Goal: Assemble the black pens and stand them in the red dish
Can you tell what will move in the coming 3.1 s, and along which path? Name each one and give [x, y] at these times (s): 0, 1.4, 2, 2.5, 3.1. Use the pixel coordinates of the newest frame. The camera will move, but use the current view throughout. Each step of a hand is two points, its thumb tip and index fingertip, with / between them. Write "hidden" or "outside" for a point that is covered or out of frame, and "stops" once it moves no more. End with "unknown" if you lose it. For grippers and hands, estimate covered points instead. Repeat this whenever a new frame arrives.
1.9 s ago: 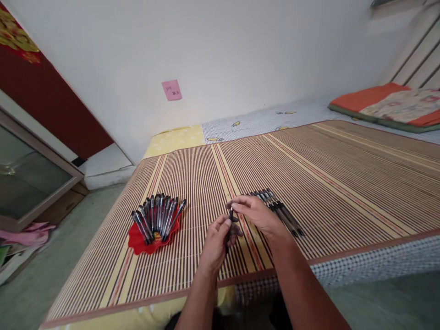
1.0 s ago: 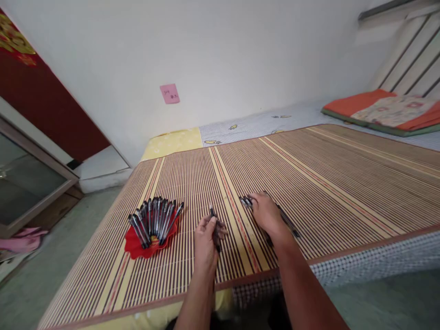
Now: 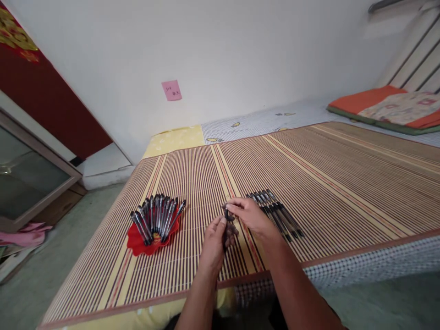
black pen: [226, 229] [227, 227] [227, 229] [232, 223] [149, 223]
clear and black pen cap: [228, 208] [233, 198] [229, 206] [232, 203] hidden
left hand: [228, 217]/[229, 221] [230, 219]/[230, 220] [229, 220]/[222, 213] [234, 224]/[234, 225] [159, 220]/[156, 220]
right hand: [226, 206]/[224, 208] [231, 203]/[231, 204] [227, 214]/[228, 215] [231, 211]/[231, 207] [238, 201]/[235, 202]

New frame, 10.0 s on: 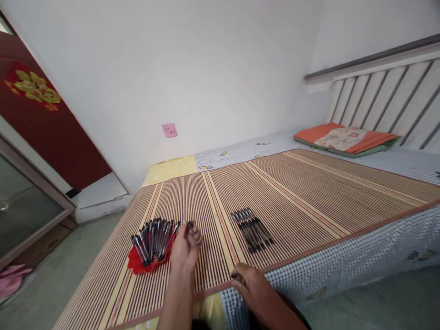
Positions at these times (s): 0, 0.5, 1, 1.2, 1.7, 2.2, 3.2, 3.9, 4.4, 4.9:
black pen: [245, 238] [243, 233] [223, 240] [210, 238] [203, 237] [195, 238] [208, 239] [215, 239] stops
thin pen refill: hidden hidden hidden hidden [236, 237] [202, 220] [220, 224] [226, 211] stops
left hand: [189, 219]/[192, 226] [203, 227]/[207, 236] [215, 230]/[217, 240] [212, 230]/[214, 236] [210, 229]/[211, 232] [204, 228]/[205, 232] [221, 236]/[219, 239] [216, 231]/[223, 233] [219, 234]/[226, 233] [221, 236]/[224, 236]
right hand: [237, 279]/[233, 279] [249, 242]/[248, 240] [228, 248]/[225, 249] [224, 242]/[221, 243] [241, 239]/[240, 241] [203, 221]/[204, 224] [220, 212]/[220, 217] [235, 199]/[235, 203] [237, 198]/[236, 199] [234, 200]/[232, 199]

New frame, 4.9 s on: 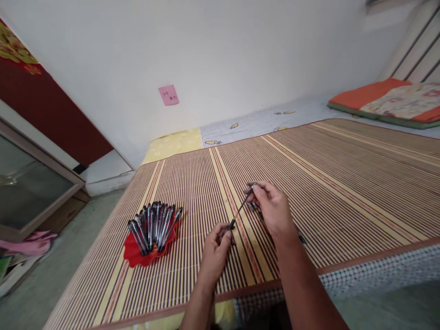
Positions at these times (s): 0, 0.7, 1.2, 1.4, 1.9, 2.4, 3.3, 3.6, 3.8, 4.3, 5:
black pen: [227, 236] [225, 232] [220, 230] [217, 232] [217, 230] [217, 233] [221, 231] [224, 235] stops
thin pen refill: [243, 204] [225, 209] hidden hidden hidden hidden hidden hidden hidden hidden hidden
left hand: [232, 231]/[236, 230] [225, 229]/[227, 225] [222, 227]/[225, 223] [219, 226]/[221, 224] [218, 226]/[221, 224] [219, 228]/[221, 226] [223, 226]/[223, 224] [225, 227]/[227, 229] stops
right hand: [253, 186]/[250, 185] [229, 204]/[225, 207] [219, 217]/[219, 220] [216, 217]/[220, 222] [215, 214]/[212, 220] [213, 216]/[219, 226] [225, 208]/[219, 209] [223, 211]/[220, 213] [222, 211]/[222, 214] [228, 205]/[223, 206] [225, 209]/[223, 210]

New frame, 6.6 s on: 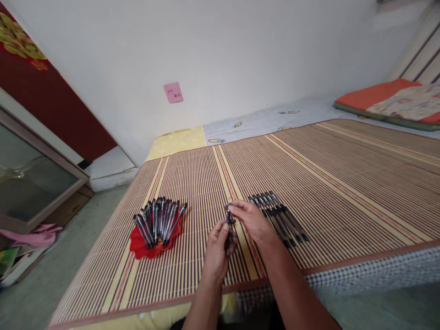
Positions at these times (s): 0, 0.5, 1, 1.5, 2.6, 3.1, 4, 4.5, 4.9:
black pen: [228, 229] [228, 230] [214, 229] [214, 230] [221, 228] [223, 229] [224, 226] [226, 226] [213, 218]
clear and black pen cap: [251, 201] [251, 201] [248, 202] [245, 203] [234, 202] [234, 196] [225, 208] [227, 210] [216, 203]
left hand: [230, 223]/[231, 224] [230, 223]/[232, 224] [214, 219]/[215, 221] [214, 219]/[215, 222] [221, 220]/[224, 223] [228, 222]/[229, 226] [228, 225]/[224, 222] [229, 225]/[227, 228] [212, 223]/[212, 222]
right hand: [227, 207]/[228, 208] [226, 207]/[226, 212] [238, 206]/[238, 203] [248, 199]/[242, 196] [231, 208]/[230, 207] [231, 201]/[228, 197] [225, 214]/[226, 216] [228, 207]/[228, 210] [235, 198]/[235, 202]

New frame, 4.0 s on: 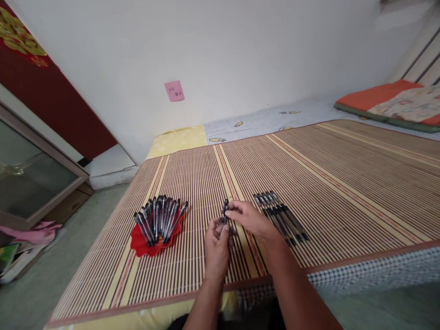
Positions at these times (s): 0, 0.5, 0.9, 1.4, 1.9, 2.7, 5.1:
black pen: [224, 225] [226, 225] [214, 217] [154, 222] [154, 222] hidden hidden
clear and black pen cap: [225, 206] [227, 208] [216, 202] hidden hidden hidden hidden
left hand: [228, 223]/[225, 220] [230, 224]/[227, 226] [213, 221]/[213, 220] [158, 220]/[157, 218] [155, 223]/[155, 219] unknown
right hand: [226, 212]/[226, 215] [228, 205]/[228, 208] [235, 197]/[235, 201] [233, 200]/[232, 202] [231, 201]/[230, 204] [233, 292]/[227, 296] unknown

